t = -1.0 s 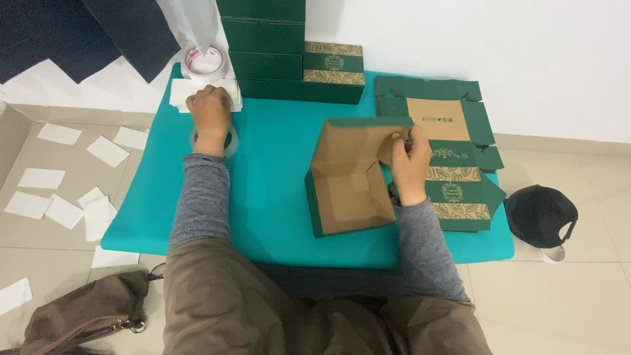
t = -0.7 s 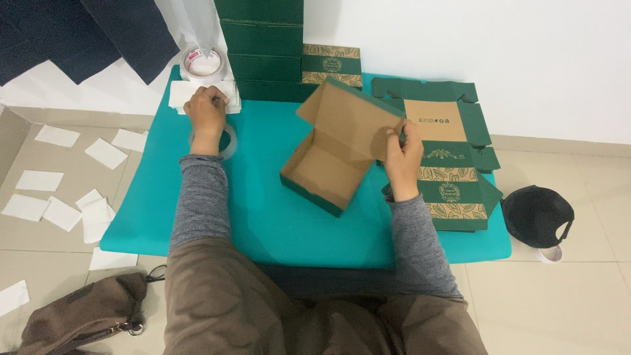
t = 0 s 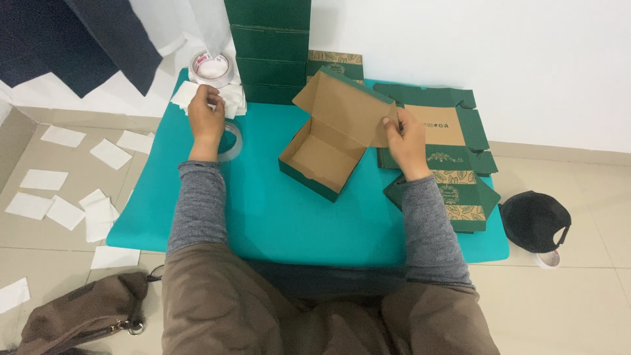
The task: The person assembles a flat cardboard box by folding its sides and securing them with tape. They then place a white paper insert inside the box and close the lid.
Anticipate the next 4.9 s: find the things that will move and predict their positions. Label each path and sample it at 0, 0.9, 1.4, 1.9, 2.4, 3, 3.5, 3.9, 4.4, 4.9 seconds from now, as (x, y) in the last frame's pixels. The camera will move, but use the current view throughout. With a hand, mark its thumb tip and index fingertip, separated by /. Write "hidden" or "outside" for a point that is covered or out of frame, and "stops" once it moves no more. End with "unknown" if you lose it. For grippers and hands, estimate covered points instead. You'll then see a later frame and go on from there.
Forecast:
green cardboard box with hinged lid: (329, 146) (337, 143) (336, 147) (336, 147) (347, 160) (346, 162) (338, 157) (342, 155) stops
white paper insert: (194, 96) (205, 98) (206, 81) (340, 155) (344, 163) (354, 157) (337, 168) (341, 169) stops
left hand: (221, 102)/(217, 94) (175, 100)/(171, 98) (186, 86)/(183, 86) (316, 150)/(330, 146) (323, 168)/(331, 151) (327, 161)/(331, 154) (324, 171)/(317, 169) (344, 202)/(321, 180) (324, 198)/(312, 176) (308, 135)/(300, 116)
right hand: (389, 120)/(387, 124) (392, 115)/(390, 119) (394, 121)/(418, 95) (348, 188)/(350, 186) (371, 154)/(375, 131) (366, 146)/(368, 131) (350, 155)/(348, 157) (339, 181)/(350, 175) (333, 184)/(345, 174) (409, 130)/(412, 121)

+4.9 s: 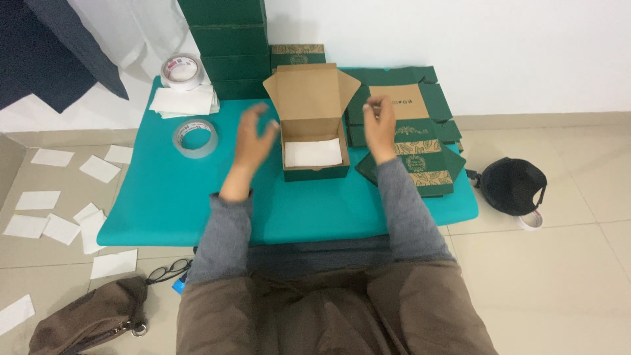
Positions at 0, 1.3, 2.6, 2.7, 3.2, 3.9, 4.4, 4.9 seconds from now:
green cardboard box with hinged lid: (313, 139) (315, 150) stops
left hand: (275, 121)/(266, 105) (274, 124)/(282, 113) (290, 161)/(285, 134) (288, 165)/(283, 135) (284, 160)/(280, 139) (285, 161)/(281, 142) (286, 164)/(281, 142) (303, 174)/(287, 142)
right hand: (367, 106)/(370, 98) (354, 127)/(348, 114) (352, 163)/(345, 133) (354, 163)/(344, 132) (346, 161)/(340, 138) (346, 162)/(337, 145) (341, 167)/(333, 149) (338, 172)/(334, 152)

